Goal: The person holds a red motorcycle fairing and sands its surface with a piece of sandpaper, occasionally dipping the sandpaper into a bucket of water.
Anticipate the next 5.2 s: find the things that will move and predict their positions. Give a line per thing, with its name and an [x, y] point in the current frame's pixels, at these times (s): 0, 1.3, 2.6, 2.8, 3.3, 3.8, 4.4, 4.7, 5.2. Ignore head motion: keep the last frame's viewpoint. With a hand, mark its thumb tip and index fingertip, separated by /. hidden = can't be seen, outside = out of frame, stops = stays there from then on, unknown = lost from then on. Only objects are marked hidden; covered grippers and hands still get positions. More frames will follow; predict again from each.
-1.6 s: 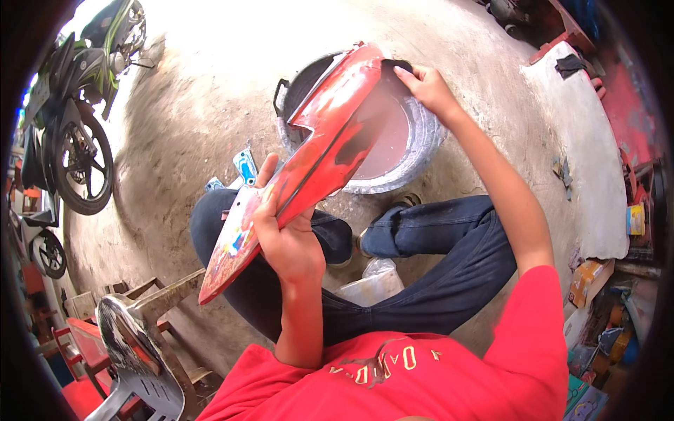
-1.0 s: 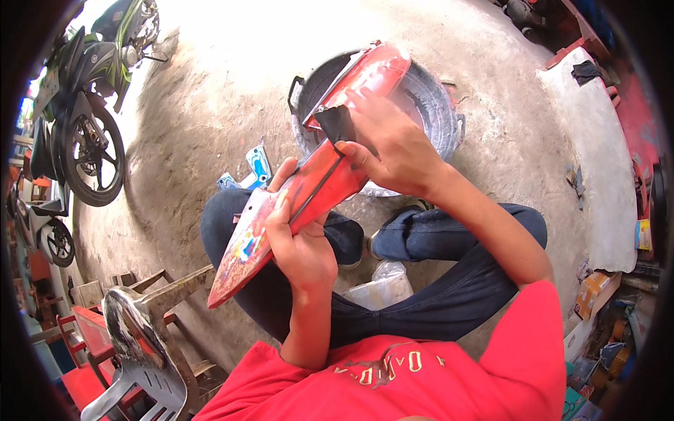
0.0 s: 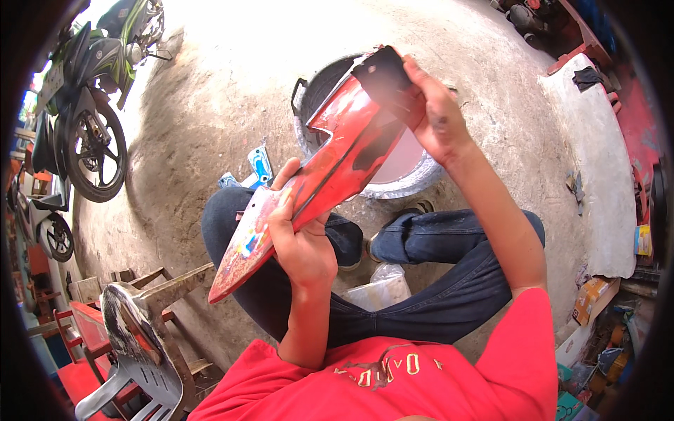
red motorcycle fairing: [326, 160] [328, 161] [321, 172] [329, 165] [321, 171] [320, 161] [329, 143] [332, 159] [337, 137]
dark piece of sandpaper: [381, 74] [367, 102] [323, 158] [373, 101] [333, 148] [320, 161] [317, 158] [381, 98] [311, 169]
right hand: [407, 63]/[387, 64] [372, 119]/[351, 102] [353, 157]/[332, 136] [362, 139]/[346, 114] [355, 150]/[338, 133] [347, 171]/[330, 149] [351, 163]/[330, 147] [369, 129]/[354, 111] [342, 173]/[324, 163]

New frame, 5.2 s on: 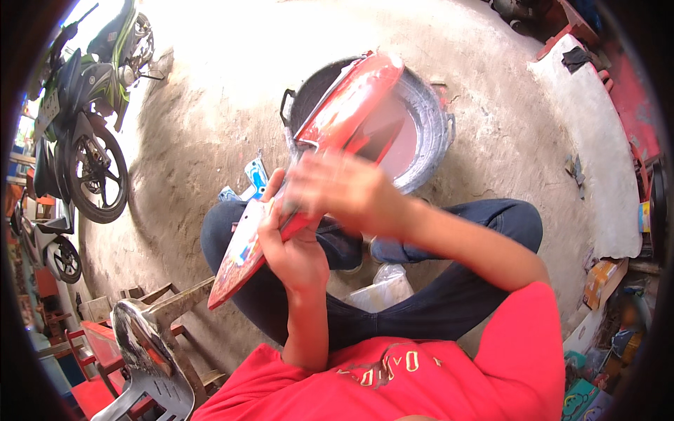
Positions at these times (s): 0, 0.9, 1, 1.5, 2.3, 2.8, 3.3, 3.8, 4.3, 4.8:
red motorcycle fairing: [321, 145] [310, 175] [324, 141] [318, 167] [329, 131] [318, 167] [331, 136] [323, 167] [333, 139] [323, 167]
dark piece of sandpaper: [298, 179] [313, 161] [307, 167] [350, 105] [303, 161] [356, 98] [317, 156] [363, 91] [312, 164] [368, 99]
right hand: [328, 179]/[309, 172] [335, 170]/[314, 158] [337, 170]/[315, 156] [348, 138]/[330, 122] [338, 157]/[313, 151] [355, 130]/[336, 117] [342, 161]/[318, 151] [358, 130]/[342, 116] [338, 175]/[316, 160] [358, 139]/[343, 123]

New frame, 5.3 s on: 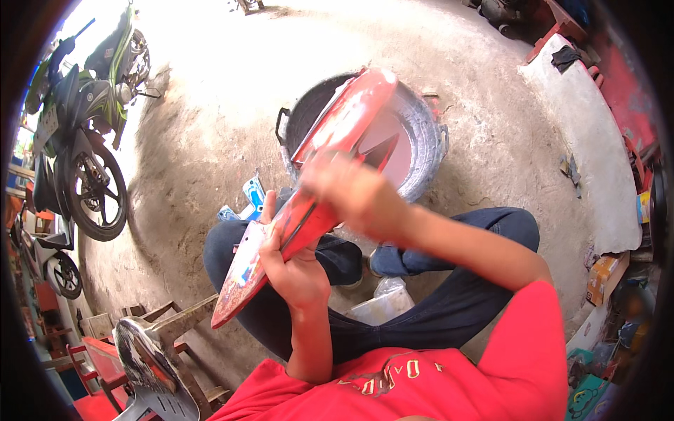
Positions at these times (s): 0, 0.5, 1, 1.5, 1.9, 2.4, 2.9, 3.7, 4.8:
red motorcycle fairing: [307, 200] [315, 188] [315, 189] [319, 187] [321, 189] [311, 201] [318, 188] [316, 190] [307, 206]
dark piece of sandpaper: [321, 165] [338, 135] [351, 117] [336, 129] [358, 111] [321, 167] [338, 126] [340, 137] [321, 166]
right hand: [338, 183]/[316, 169] [343, 160]/[323, 147] [352, 133]/[340, 120] [349, 134]/[338, 123] [354, 140]/[342, 129] [336, 192]/[313, 177] [348, 151]/[329, 142] [343, 164]/[332, 144] [338, 179]/[318, 169]

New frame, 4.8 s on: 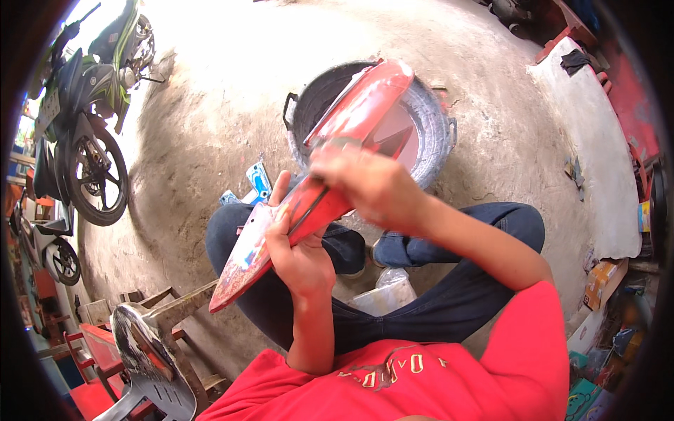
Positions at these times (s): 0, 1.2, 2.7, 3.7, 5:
red motorcycle fairing: [316, 189] [332, 173] [340, 140] [331, 171] [337, 164]
dark piece of sandpaper: [332, 149] [350, 112] [327, 158] [385, 88] [409, 93]
right hand: [348, 164]/[329, 152] [349, 143]/[338, 127] [342, 168]/[322, 158] [379, 112]/[365, 97] [408, 76]/[401, 81]

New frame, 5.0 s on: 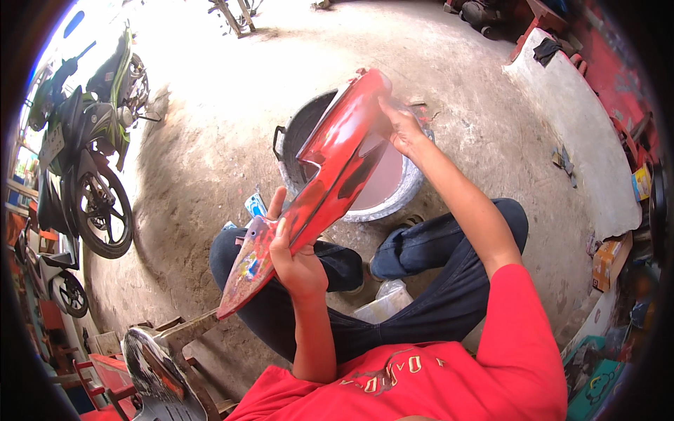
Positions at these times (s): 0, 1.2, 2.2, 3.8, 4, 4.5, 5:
red motorcycle fairing: [321, 186] [262, 103] [247, 175] [247, 246] [253, 237] [287, 217] [317, 213]
dark piece of sandpaper: [383, 114] [288, 64] [409, 78] [385, 152] [404, 104] [325, 117] [336, 131]
left hand: [278, 225]/[277, 192] [228, 160]/[239, 150] [237, 194]/[251, 169] [253, 232]/[270, 203] [262, 226]/[273, 196] [294, 212]/[304, 180] [322, 217]/[330, 186]
right hand: [380, 98]/[375, 103] [290, 83]/[298, 80] [410, 65]/[411, 75] [381, 145]/[382, 147] [396, 99]/[398, 100] [325, 123]/[325, 115] [337, 133]/[334, 126]

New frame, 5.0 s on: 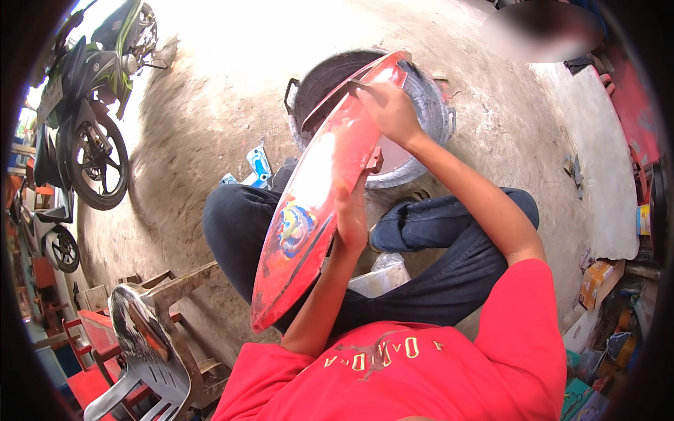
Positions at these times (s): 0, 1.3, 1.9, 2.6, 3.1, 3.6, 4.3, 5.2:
red motorcycle fairing: [329, 174] [326, 169] [324, 179] [324, 173] [307, 173] [315, 160] [290, 172] [315, 183]
dark piece of sandpaper: [358, 89] [390, 65] [363, 77] [361, 112] [322, 141] [342, 109] [312, 131] [341, 136]
left hand: [334, 178]/[346, 146] [338, 202]/[342, 151] [286, 165]/[346, 143] [277, 185]/[324, 162] [259, 186]/[308, 173] [257, 187]/[294, 163] [245, 176]/[286, 161] [267, 191]/[305, 176]
right hand: [359, 92]/[357, 85] [383, 65]/[378, 64] [371, 88]/[366, 78] [371, 144]/[353, 120] [342, 166]/[321, 142] [355, 136]/[339, 117] [331, 151]/[312, 132] [349, 150]/[338, 129]

